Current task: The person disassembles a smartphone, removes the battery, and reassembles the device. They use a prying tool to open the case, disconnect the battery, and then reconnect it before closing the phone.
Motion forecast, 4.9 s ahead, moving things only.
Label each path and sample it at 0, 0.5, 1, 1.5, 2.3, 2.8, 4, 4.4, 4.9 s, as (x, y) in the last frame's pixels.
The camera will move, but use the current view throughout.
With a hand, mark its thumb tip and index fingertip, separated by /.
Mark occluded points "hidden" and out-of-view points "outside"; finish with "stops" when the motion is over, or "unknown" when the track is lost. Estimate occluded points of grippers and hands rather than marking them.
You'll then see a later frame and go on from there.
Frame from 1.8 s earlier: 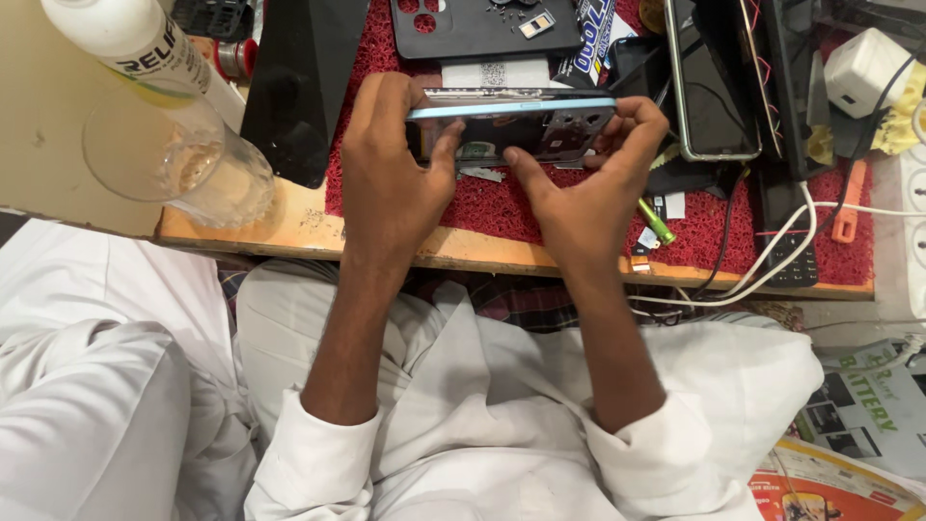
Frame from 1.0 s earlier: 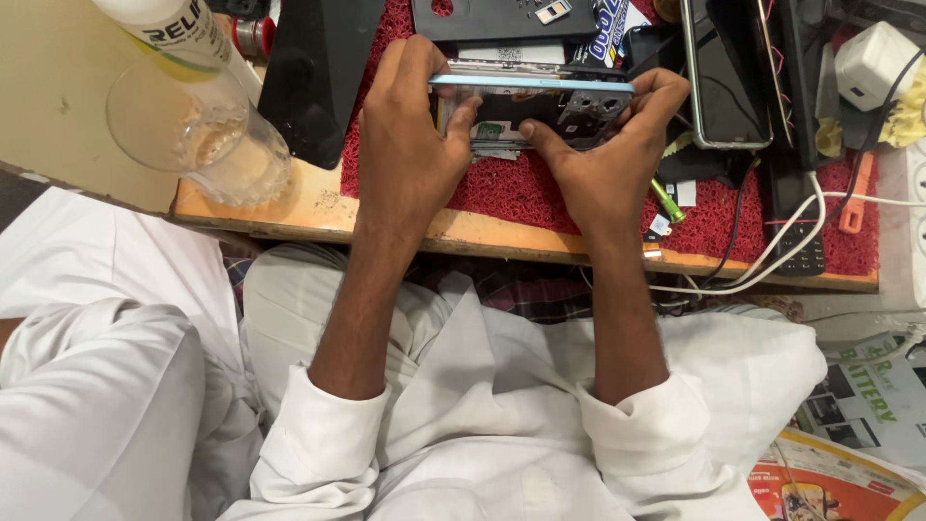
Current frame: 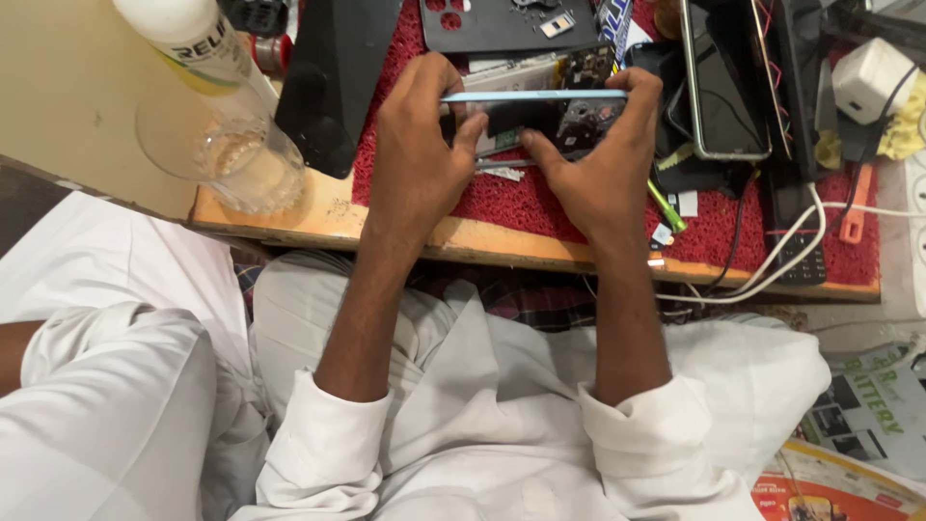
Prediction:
smartphone body with exposed circuit board: (530, 75) (526, 75) (525, 76) (537, 88) (542, 110) (549, 115) (514, 79) (580, 126) (531, 128)
light blue phone housing frame: (532, 124) (528, 113) (529, 114) (545, 124) (602, 188) outside outside stops
white phone battery with yellow edges: (509, 78) (512, 79) (514, 81) (522, 93) (534, 115) (534, 121) (502, 99) (567, 151) (548, 156)
left hand: (484, 118)/(458, 96) (487, 123)/(464, 93) (491, 122)/(471, 94) (485, 135)/(473, 106) (491, 134)/(492, 118) (481, 141)/(482, 98) (465, 125)/(453, 94) (518, 177)/(496, 139) (493, 131)/(518, 85)
right hand: (527, 135)/(612, 84) (533, 143)/(588, 80) (537, 139)/(585, 79) (604, 106)/(614, 78) (655, 202)/(656, 173) outside (586, 137)/(575, 115) (610, 139)/(601, 110) (530, 155)/(538, 113)

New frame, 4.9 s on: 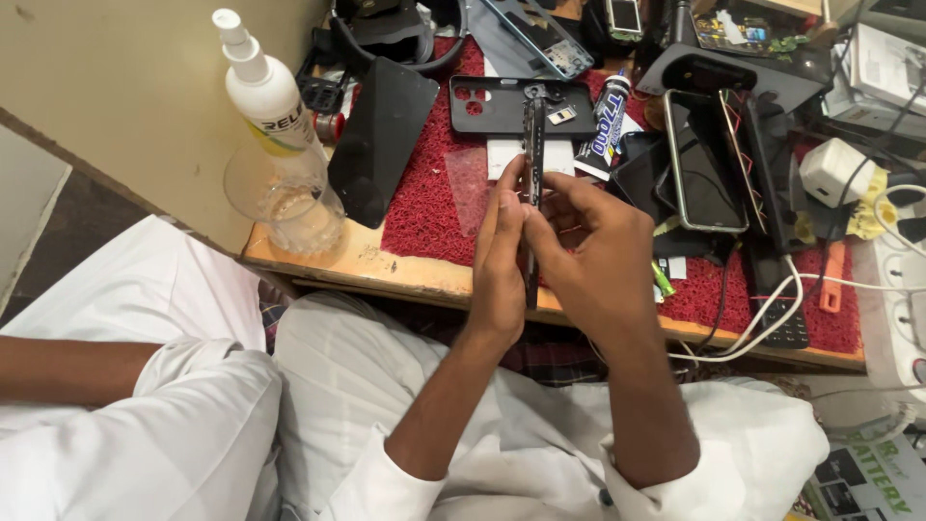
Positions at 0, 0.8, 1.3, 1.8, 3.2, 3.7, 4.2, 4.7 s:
smartphone body with exposed circuit board: (532, 195) (520, 198) (525, 204) (514, 199) (511, 214) (510, 200) (509, 230) (560, 230)
white phone battery with yellow edges: (547, 220) (521, 225) (524, 230) (519, 222) (524, 234) (529, 219) (529, 219) hidden
left hand: (500, 196)/(524, 160) (513, 193)/(519, 171) (519, 200)/(526, 178) (507, 193)/(513, 173) (516, 207)/(507, 178) (523, 192)/(524, 156) (547, 231)/(555, 164) (548, 278)/(549, 185)
right hand: (531, 217)/(539, 183) (560, 179)/(552, 164) (554, 184)/(550, 171) (557, 204)/(573, 177) (563, 223)/(569, 215) (582, 184)/(583, 186) (595, 192)/(567, 227) (583, 201)/(587, 231)

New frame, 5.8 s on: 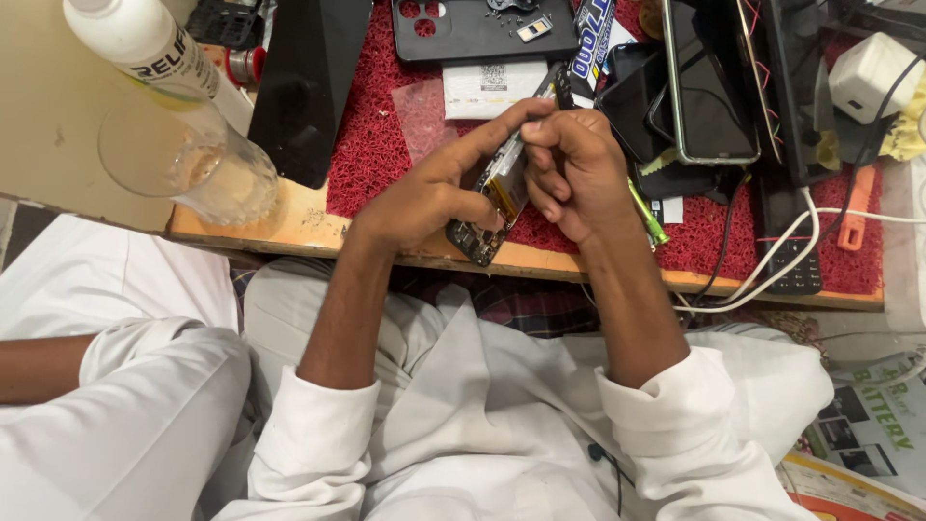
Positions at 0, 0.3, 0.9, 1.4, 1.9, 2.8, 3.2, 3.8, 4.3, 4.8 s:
white phone battery with yellow edges: (509, 171) (509, 169) (512, 166) (513, 168) (515, 171) (523, 175) (527, 167) (529, 166) (532, 162) (570, 160)
left hand: (490, 226)/(543, 103) (486, 227)/(540, 101) (485, 228)/(548, 100) (484, 226)/(550, 104) (485, 225)/(554, 105) (492, 226)/(562, 110) (493, 222)/(558, 104) (490, 226)/(558, 108) (488, 227)/(558, 108) (487, 209)/(541, 95)
right hand: (536, 124)/(551, 163) (536, 121)/(551, 160) (541, 122)/(553, 166) (543, 124)/(557, 168) (546, 125)/(561, 168) (557, 131)/(566, 170) (562, 131)/(565, 171) (564, 134)/(570, 178) (570, 137)/(577, 179) (609, 149)/(616, 192)

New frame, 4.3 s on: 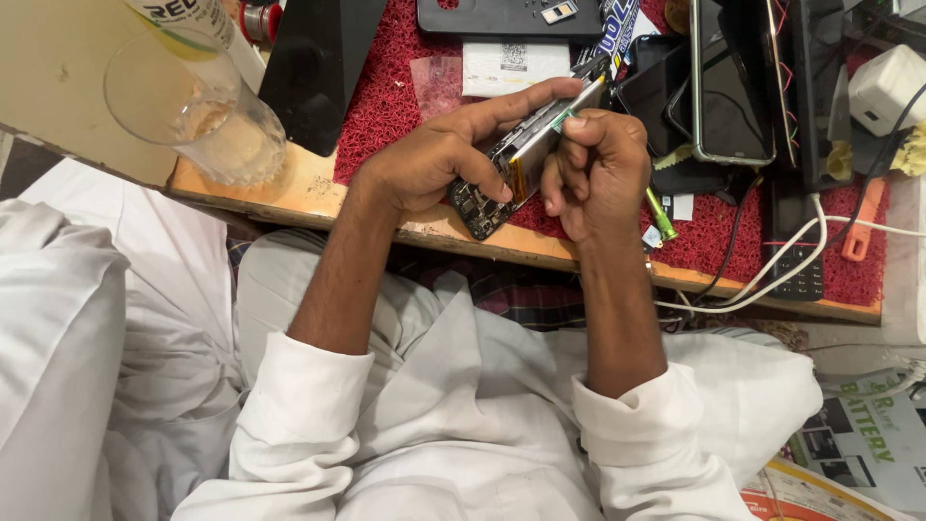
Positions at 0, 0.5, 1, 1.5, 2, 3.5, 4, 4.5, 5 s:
smartphone body with exposed circuit board: (524, 149) (528, 141) (529, 118) (532, 170) (531, 213) (422, 136) (446, 119) (457, 125) (465, 118)
white phone battery with yellow edges: (543, 142) (581, 143) (612, 148) (595, 179) (595, 205) outside stops
left hand: (493, 202)/(573, 88) (493, 185)/(557, 74) (494, 182)/(524, 43) (511, 202)/(496, 89) (538, 222)/(542, 165) (407, 144)/(407, 96) (461, 119)/(443, 93) (472, 124)/(454, 100) (460, 101)/(464, 80)
right hand: (582, 119)/(586, 163) (621, 135)/(623, 179) (606, 147)/(614, 118) (633, 143)/(583, 115) (653, 136)/(546, 126) (452, 141)/(469, 118) (489, 114)/(497, 118) (491, 120)/(498, 125) (503, 109)/(506, 111)

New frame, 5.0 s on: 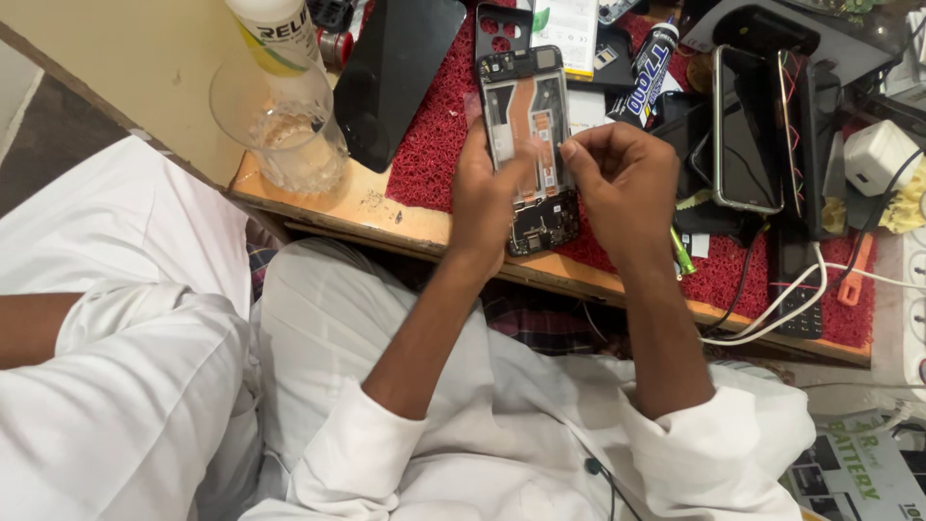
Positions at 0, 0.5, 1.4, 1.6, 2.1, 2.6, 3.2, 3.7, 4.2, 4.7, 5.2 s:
smartphone body with exposed circuit board: (530, 151) (517, 168) (530, 179) (532, 182) (532, 185) (535, 190) (540, 190) (549, 186) stops
left hand: (531, 135)/(529, 116) (455, 121)/(540, 108) (488, 128)/(550, 136) (491, 128)/(548, 139) (491, 133)/(562, 173) (510, 127)/(562, 161) (519, 135)/(557, 167) (530, 129)/(561, 170) (536, 121)/(564, 169) (537, 127)/(574, 169) (529, 128)/(576, 161)
right hand: (563, 146)/(565, 147) (482, 203)/(515, 219) (512, 201)/(536, 229) (516, 199)/(535, 228) (502, 213)/(542, 238) (517, 205)/(536, 233) (526, 204)/(539, 230) (542, 194)/(557, 226) (541, 197)/(553, 225) (547, 201)/(569, 226) (556, 201)/(564, 227)

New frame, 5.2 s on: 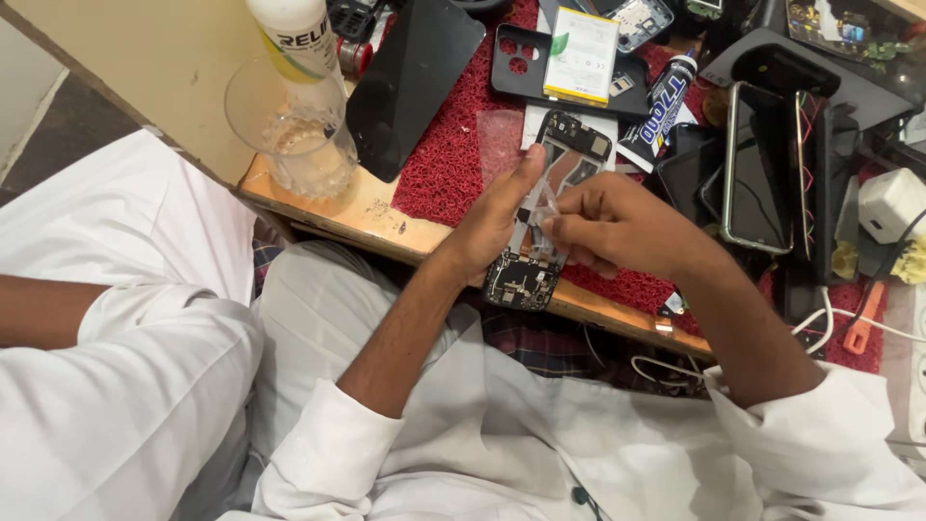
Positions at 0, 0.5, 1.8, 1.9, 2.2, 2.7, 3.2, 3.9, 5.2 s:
smartphone body with exposed circuit board: (550, 210) (544, 212) (537, 206) stops
left hand: (527, 154)/(574, 190) (511, 147)/(566, 199) (502, 146)/(575, 160) (502, 144)/(575, 157) (500, 145)/(574, 156) (523, 178)/(569, 162) (533, 195)/(567, 163) (541, 198)/(560, 169) (514, 200)/(545, 153)
right hand: (551, 228)/(558, 254) (528, 179)/(541, 216) (497, 259)/(532, 236) (505, 241)/(524, 230) (517, 238)/(529, 235) (547, 234)/(575, 233) (560, 226)/(569, 234) (557, 225)/(566, 240) (556, 190)/(587, 222)

